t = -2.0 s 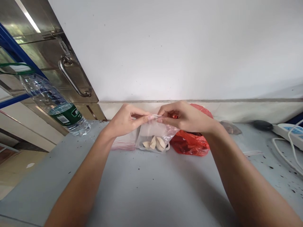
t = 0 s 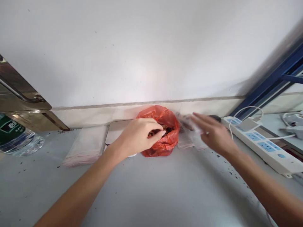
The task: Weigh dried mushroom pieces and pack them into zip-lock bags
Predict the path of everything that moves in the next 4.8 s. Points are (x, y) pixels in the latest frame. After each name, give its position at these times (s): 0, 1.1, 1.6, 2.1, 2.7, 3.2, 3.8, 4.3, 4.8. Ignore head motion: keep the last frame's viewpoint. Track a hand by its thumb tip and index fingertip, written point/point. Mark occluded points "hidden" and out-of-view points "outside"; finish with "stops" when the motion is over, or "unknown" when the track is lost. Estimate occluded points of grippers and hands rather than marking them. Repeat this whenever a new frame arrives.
zip-lock bag with pale pieces: (193, 129) (181, 134) stops
bunch of dried mushroom pieces: hidden hidden (151, 122) (116, 134) (115, 138) stops
left hand: (161, 131)/(159, 140) (144, 144)/(145, 151) (124, 135)/(127, 139) (100, 145)/(105, 135) (97, 145)/(104, 135) (85, 157)/(93, 148) (74, 156)/(87, 151) (75, 154)/(87, 149) (72, 155)/(89, 148)
right hand: (197, 128)/(184, 118) (155, 140)/(149, 135) (154, 129)/(151, 127) (123, 136)/(115, 135) (116, 131)/(116, 124) (145, 131)/(147, 132) (139, 110)/(138, 105) (129, 129)/(121, 130) (130, 124)/(123, 129)

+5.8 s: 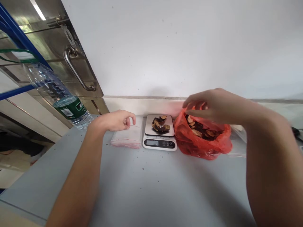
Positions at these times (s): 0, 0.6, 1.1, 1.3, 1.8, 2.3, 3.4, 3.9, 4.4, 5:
clear zip-lock bag: hidden (142, 113) (145, 113) (135, 118) (138, 123) (138, 126) (131, 127) (141, 124) (162, 124) (168, 124)
bunch of dried mushroom pieces: (160, 125) (160, 125) (160, 125) (160, 125) (157, 123) (158, 126) (124, 134) (138, 131) (161, 140) (164, 136)
left hand: (126, 130)/(131, 128) (139, 105)/(137, 105) (151, 125)/(153, 101) (138, 129)/(138, 108) (141, 132)/(142, 116) (143, 135)/(144, 123) (138, 132)/(137, 123) (154, 125)/(152, 116) (169, 115)/(172, 114) (164, 107)/(159, 113)
right hand: (189, 113)/(185, 114) (147, 112)/(155, 121) (144, 106)/(148, 107) (152, 112)/(159, 111) (157, 129)/(158, 131) (161, 125)/(163, 124) (159, 129)/(156, 126) (151, 113)/(146, 107) (164, 111)/(176, 110) (179, 113)/(193, 117)

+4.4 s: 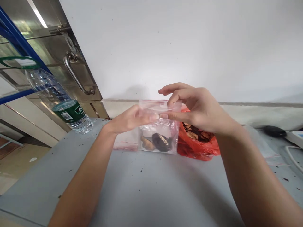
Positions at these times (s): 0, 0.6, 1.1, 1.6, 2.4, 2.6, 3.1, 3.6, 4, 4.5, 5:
clear zip-lock bag: (159, 128) (162, 127) (165, 129) (169, 130) (165, 124) (168, 125) (283, 100) (250, 133) stops
bunch of dried mushroom pieces: (158, 142) (160, 138) (164, 143) (167, 141) (162, 135) (158, 134) (231, 101) (238, 122) stops
left hand: (165, 119)/(169, 118) (161, 112)/(156, 117) (162, 110)/(159, 117) (168, 112)/(165, 115) (166, 106)/(162, 110) (176, 110)/(173, 112) (195, 111)/(199, 107) (209, 145)/(203, 143) (195, 146)/(194, 155) (189, 141)/(189, 152) (178, 129)/(179, 140)
right hand: (161, 115)/(171, 114) (175, 117)/(187, 120) (178, 117)/(188, 123) (175, 118)/(185, 123) (181, 119)/(189, 120) (176, 132)/(182, 131) (264, 100)/(244, 91) (239, 135)/(225, 124) (194, 141)/(189, 136) (187, 140)/(182, 135) (199, 129)/(192, 132)

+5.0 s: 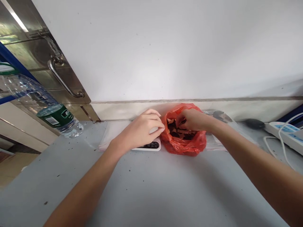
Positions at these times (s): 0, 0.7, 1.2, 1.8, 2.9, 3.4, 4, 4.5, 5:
bunch of dried mushroom pieces: hidden hidden (175, 126) (175, 120) (140, 128) stops
left hand: (161, 128)/(163, 138) (158, 129)/(156, 142) (157, 129)/(155, 141) (145, 126)/(145, 131) (131, 132)/(132, 128) (130, 133)/(132, 129) (131, 134)/(133, 127) stops
right hand: (184, 127)/(178, 129) (174, 139)/(173, 132) (173, 133)/(166, 130) (177, 125)/(177, 127) (160, 120)/(155, 120) (177, 133)/(177, 129) (174, 132)/(177, 130) (175, 130)/(172, 130) (181, 123)/(177, 120)

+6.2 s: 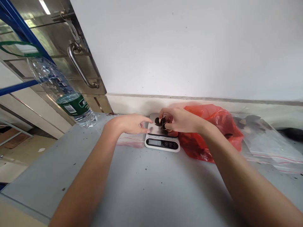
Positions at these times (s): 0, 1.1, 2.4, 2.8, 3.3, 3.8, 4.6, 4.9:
clear zip-lock bag: hidden hidden (147, 108) (145, 110) (139, 119) (143, 124) (142, 120) (132, 124)
bunch of dried mushroom pieces: (161, 127) (161, 127) (161, 127) (161, 127) (160, 124) (162, 123) (162, 123) (158, 121)
left hand: (150, 132)/(153, 125) (134, 138)/(135, 131) (146, 105)/(145, 98) (151, 123)/(149, 104) (146, 130)/(144, 120) (152, 136)/(150, 124) (155, 128)/(152, 116) (146, 127)/(141, 117)
right hand: (169, 127)/(160, 123) (167, 118)/(167, 119) (154, 113)/(151, 114) (152, 104)/(153, 103) (159, 133)/(160, 126) (170, 127)/(164, 122) (159, 112)/(158, 111) (162, 127)/(166, 128)

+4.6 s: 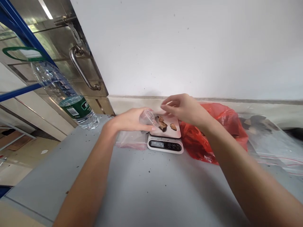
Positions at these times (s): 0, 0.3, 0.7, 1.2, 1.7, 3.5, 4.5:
clear zip-lock bag: (144, 122) (135, 126) (137, 129) (135, 129) (136, 130) (125, 128) (135, 131)
bunch of dried mushroom pieces: (165, 124) (160, 122) (163, 124) (157, 121) (158, 121) (118, 135) (133, 138)
left hand: (158, 130)/(154, 117) (149, 129)/(143, 119) (152, 134)/(148, 122) (150, 132)/(148, 123) (151, 135)/(147, 124) (139, 130)/(137, 125) (154, 130)/(152, 119)
right hand: (161, 113)/(160, 113) (164, 128)/(169, 130) (172, 132)/(167, 126) (163, 123)/(161, 121) (171, 130)/(164, 125) (136, 120)/(136, 119) (143, 121)/(147, 110)

